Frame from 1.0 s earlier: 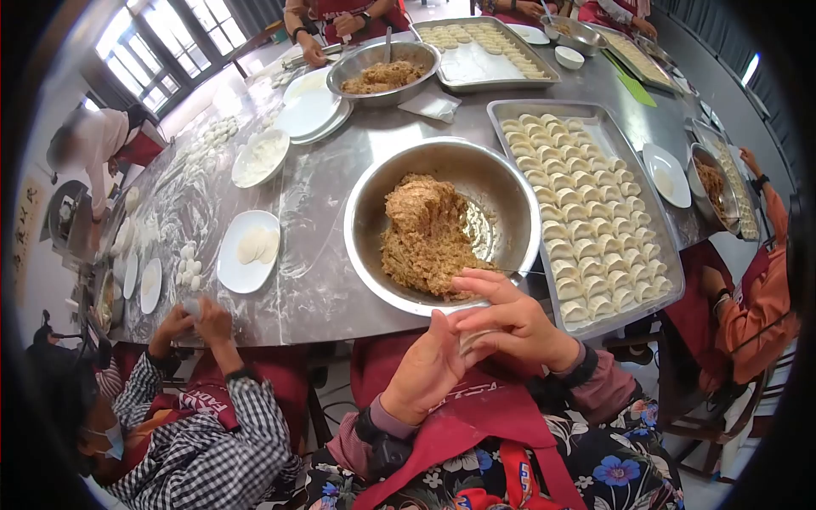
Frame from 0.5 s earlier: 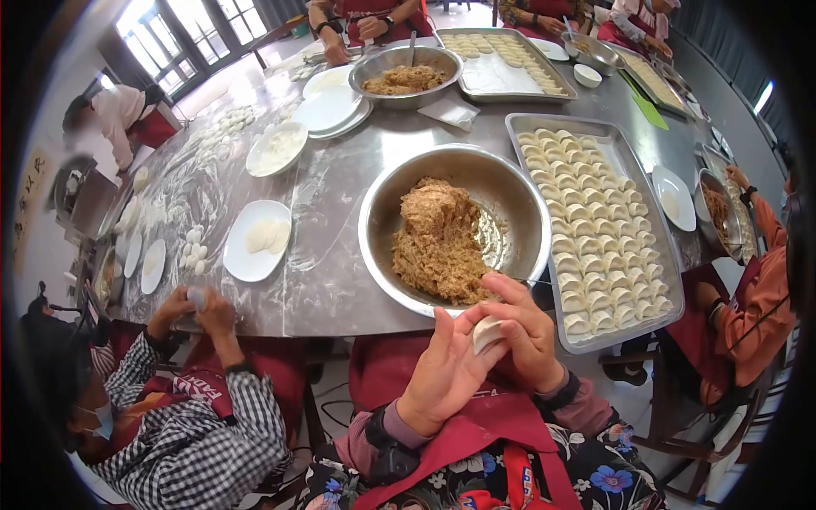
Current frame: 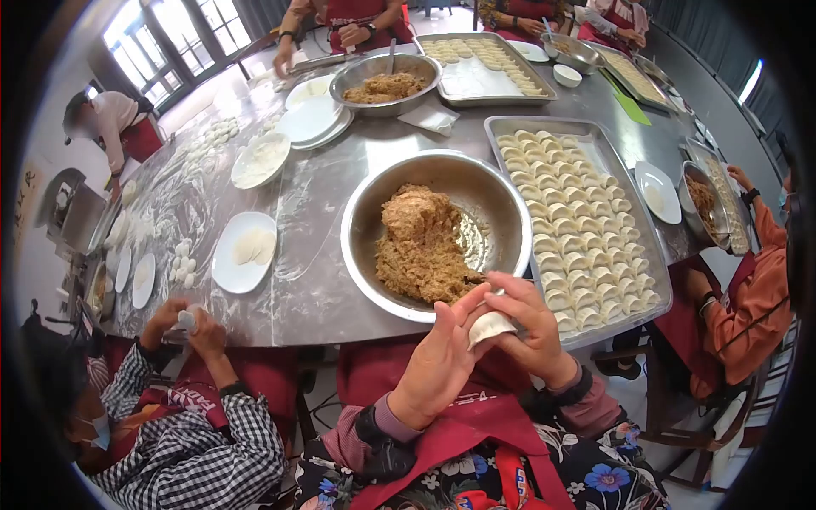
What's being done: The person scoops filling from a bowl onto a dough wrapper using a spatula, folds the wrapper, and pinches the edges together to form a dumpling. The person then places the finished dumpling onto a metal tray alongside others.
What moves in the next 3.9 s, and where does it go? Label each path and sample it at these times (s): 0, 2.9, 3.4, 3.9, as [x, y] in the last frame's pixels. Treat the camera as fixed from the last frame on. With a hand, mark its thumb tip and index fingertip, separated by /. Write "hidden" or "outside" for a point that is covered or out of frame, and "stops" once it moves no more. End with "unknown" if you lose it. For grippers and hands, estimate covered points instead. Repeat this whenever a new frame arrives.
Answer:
folded dumpling: [491, 328] [600, 172] hidden hidden
left hand: [431, 298]/[491, 287] [312, 262]/[323, 250] [233, 276]/[231, 270] [264, 237]/[249, 231]
right hand: [493, 332]/[490, 295] [603, 166]/[598, 162] [625, 174]/[623, 170] [610, 295]/[605, 285]

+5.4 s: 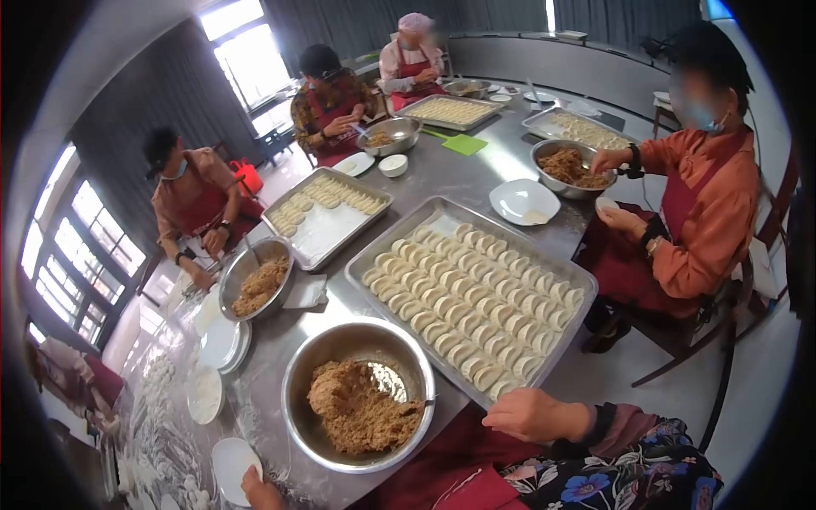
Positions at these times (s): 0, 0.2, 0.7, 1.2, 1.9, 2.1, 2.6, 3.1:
small stack of round dough wrappers: hidden hidden [235, 480] [415, 422] [535, 246] [535, 197] [513, 212] [513, 212]
left hand: [270, 472]/[254, 468] [259, 472]/[261, 473] [220, 480]/[219, 476] [411, 446]/[402, 429] [418, 462]/[410, 436] [400, 468]/[391, 441] [333, 466]/[313, 453] [323, 490]/[312, 487]
right hand: [498, 430]/[489, 425] [498, 430]/[491, 426] [484, 427]/[475, 424] [424, 380]/[388, 396] [546, 232]/[532, 229] [542, 197]/[539, 188] [531, 222]/[522, 215] [464, 385]/[468, 384]

